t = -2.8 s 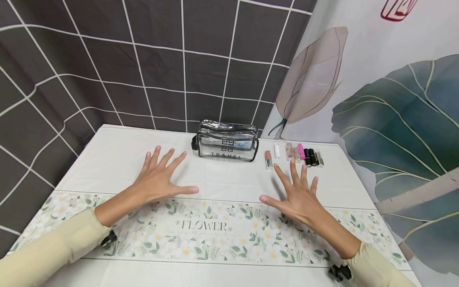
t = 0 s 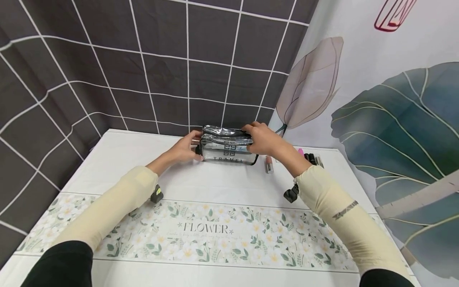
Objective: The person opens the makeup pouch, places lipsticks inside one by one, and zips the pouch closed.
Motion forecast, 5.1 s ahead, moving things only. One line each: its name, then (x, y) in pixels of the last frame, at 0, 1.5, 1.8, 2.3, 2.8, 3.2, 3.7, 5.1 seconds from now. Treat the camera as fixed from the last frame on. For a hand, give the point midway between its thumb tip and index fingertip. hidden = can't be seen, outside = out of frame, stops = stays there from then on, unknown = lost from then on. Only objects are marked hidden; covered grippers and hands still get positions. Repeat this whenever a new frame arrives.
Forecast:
clear travel makeup pouch: (229, 146) (228, 139) (230, 138) (233, 137) (232, 137) (234, 136) (238, 135) (239, 136)
left hand: (205, 146) (204, 129) (208, 128) (212, 117) (213, 115) (217, 119) (221, 125) (221, 127)
right hand: (248, 138) (253, 137) (256, 138) (258, 141) (257, 140) (260, 141) (262, 141) (249, 110)

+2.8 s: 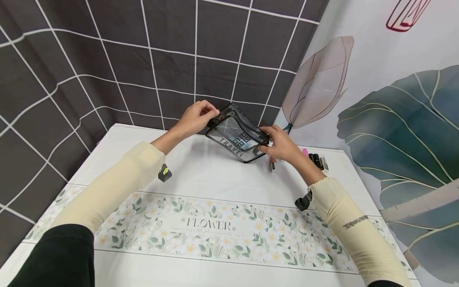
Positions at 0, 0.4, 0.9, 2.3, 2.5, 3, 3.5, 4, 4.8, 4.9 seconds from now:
left hand: (219, 112) (223, 117) (226, 123) stops
right hand: (262, 138) (264, 140) (267, 140) (255, 108) (243, 111) (234, 113) stops

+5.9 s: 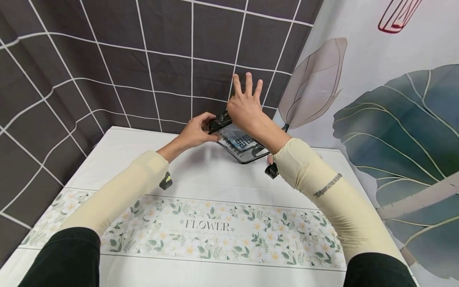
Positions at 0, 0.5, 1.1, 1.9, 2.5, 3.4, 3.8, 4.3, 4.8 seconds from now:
clear travel makeup pouch: (238, 138) (236, 137) (234, 138) (234, 138) (231, 139) (232, 145) stops
left hand: (221, 128) (217, 132) (214, 133) (212, 135) (207, 140) (209, 147) stops
right hand: (238, 108) (241, 114) (244, 119) (242, 124) (254, 127) (271, 133) (271, 138) (268, 145) (268, 148)

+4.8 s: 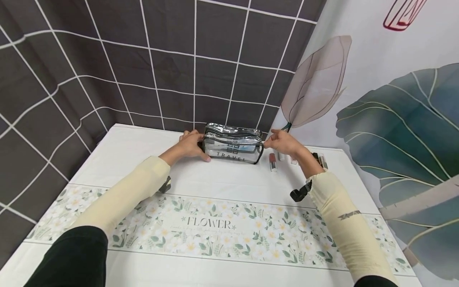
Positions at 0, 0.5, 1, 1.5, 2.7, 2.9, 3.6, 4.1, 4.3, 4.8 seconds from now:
left hand: (210, 147) (210, 147) (211, 142) (216, 122) (222, 134) stops
right hand: (270, 146) (269, 151) (268, 151) (277, 151) (292, 158) (296, 158) (331, 167) (335, 169) stops

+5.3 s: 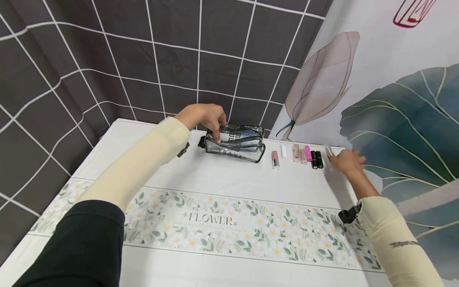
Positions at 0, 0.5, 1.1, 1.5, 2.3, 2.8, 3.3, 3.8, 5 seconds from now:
silver lipstick: (330, 153) (322, 142) (304, 132) (292, 125) (256, 123) (243, 130) (239, 136) (247, 155) (247, 155)
right hand: (342, 160) (332, 152) (315, 139) (303, 132) (271, 127) (257, 132) (251, 134) (250, 134) (268, 129)

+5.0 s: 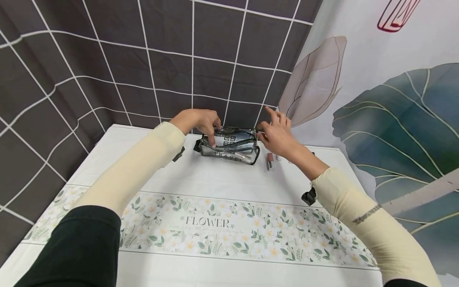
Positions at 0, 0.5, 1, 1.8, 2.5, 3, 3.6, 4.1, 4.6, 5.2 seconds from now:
black lipstick: (313, 161) (313, 161) (313, 161) (313, 161) (315, 161) (317, 159) (317, 159) (317, 152) (310, 141) (293, 128)
right hand: (262, 131) (280, 134) (293, 138) (314, 156) (324, 162) (326, 163) (328, 164) (329, 160) (323, 149) (309, 135)

